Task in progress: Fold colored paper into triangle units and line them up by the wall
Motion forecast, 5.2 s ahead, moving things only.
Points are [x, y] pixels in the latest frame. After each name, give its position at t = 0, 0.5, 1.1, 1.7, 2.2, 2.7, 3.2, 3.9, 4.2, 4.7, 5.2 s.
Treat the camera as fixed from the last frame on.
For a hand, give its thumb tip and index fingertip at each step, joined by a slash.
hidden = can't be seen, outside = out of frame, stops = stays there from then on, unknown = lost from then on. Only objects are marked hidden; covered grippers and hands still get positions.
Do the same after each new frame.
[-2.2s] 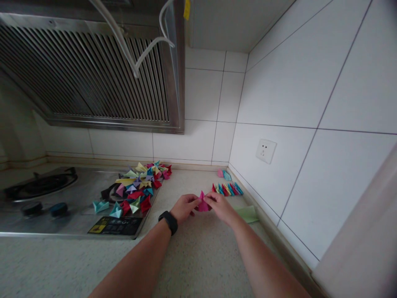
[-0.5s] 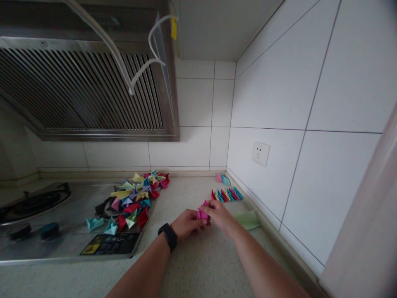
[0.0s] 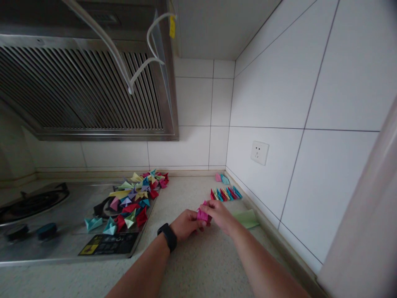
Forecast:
magenta folded paper: [203, 214] [204, 208] [203, 205] [201, 201] [200, 203] [199, 207] [199, 209] [199, 212] [200, 210] stops
left hand: [207, 222]/[210, 224] [205, 214]/[208, 220] [205, 212]/[207, 219] [195, 202]/[198, 207] [195, 202]/[197, 208] [200, 209]/[198, 210] [202, 210]/[199, 212] [201, 217]/[198, 221] [202, 215]/[199, 219] [200, 209]/[200, 214] [202, 210]/[202, 215]
right hand: [202, 204]/[201, 210] [207, 199]/[207, 205] [209, 197]/[209, 205] [203, 206]/[204, 194] [204, 203]/[203, 196] [202, 207]/[202, 207] [203, 207]/[204, 208] [202, 210]/[203, 212] [202, 211]/[203, 212] [202, 212]/[201, 211] [204, 207]/[203, 203]

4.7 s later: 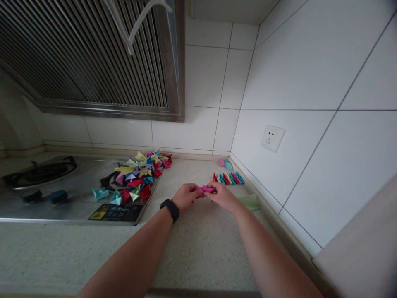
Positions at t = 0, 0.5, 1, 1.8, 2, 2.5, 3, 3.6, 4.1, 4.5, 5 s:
right hand: [205, 193]/[204, 192] [207, 188]/[207, 185] [205, 187]/[207, 194] [205, 190]/[205, 192] [205, 190]/[204, 189] [206, 189]/[206, 189] [205, 191]/[207, 193] [206, 188]/[204, 188] [208, 186]/[206, 187] [210, 183]/[208, 185] [212, 181]/[210, 183]

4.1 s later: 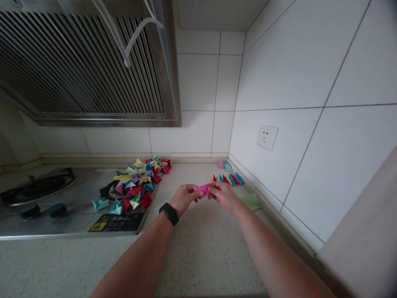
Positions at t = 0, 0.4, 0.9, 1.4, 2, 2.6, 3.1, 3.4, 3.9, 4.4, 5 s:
magenta folded paper: [203, 190] [205, 187] [206, 186] [206, 187] [205, 185] [206, 181] [199, 188] [201, 189] [203, 191] [204, 192] [206, 191]
left hand: [204, 192]/[203, 196] [201, 187]/[202, 191] [201, 187]/[202, 192] [198, 186]/[199, 191] [197, 184]/[198, 189] [196, 182]/[201, 190] [198, 185]/[201, 190] stops
right hand: [208, 189]/[206, 189] [209, 185]/[208, 187] [212, 183]/[210, 186] [211, 183]/[211, 188] [211, 184]/[210, 186] [213, 184]/[211, 182] [206, 196]/[203, 193] [204, 190]/[204, 190] [204, 192]/[203, 194] [205, 190]/[204, 193] [207, 190]/[206, 192]

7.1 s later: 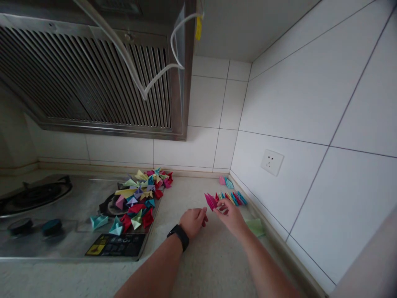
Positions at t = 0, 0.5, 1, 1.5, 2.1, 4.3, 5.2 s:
magenta folded paper: [212, 201] [222, 179] [223, 180] stops
left hand: [206, 207]/[208, 222] [207, 208]/[208, 224] [207, 207]/[208, 223] [206, 206]/[208, 223] [207, 207]/[207, 222] [138, 181]/[134, 186] [143, 182]/[134, 185]
right hand: [216, 209]/[218, 207] [224, 182]/[226, 183] [223, 182]/[227, 183] [223, 184]/[225, 184] [209, 199]/[208, 203] [206, 224]/[206, 238] [204, 226]/[204, 234]

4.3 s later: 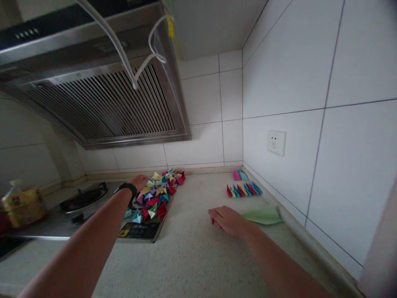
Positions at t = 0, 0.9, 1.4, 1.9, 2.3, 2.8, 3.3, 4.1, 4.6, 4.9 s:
pale green folded paper: hidden hidden [147, 177] [175, 186] [208, 196] [211, 208] [214, 211] [208, 204] [211, 209] [209, 206]
right hand: [210, 211]/[214, 226] [210, 215]/[214, 223] [210, 216]/[213, 222] [209, 216]/[213, 222] [222, 193]/[220, 196] [215, 207]/[213, 203] [215, 210]/[216, 210] [215, 208]/[216, 207] [216, 204]/[214, 208] [212, 210]/[215, 209]

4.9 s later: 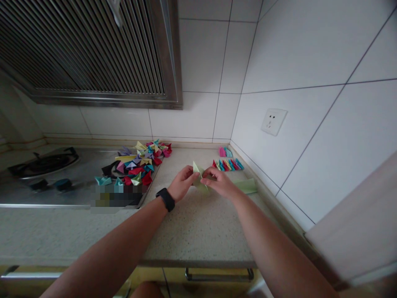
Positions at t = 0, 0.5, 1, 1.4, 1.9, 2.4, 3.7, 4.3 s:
pale green folded paper: [199, 176] [201, 176] [200, 176] [203, 175] [203, 178] [204, 180] [204, 178] [206, 183]

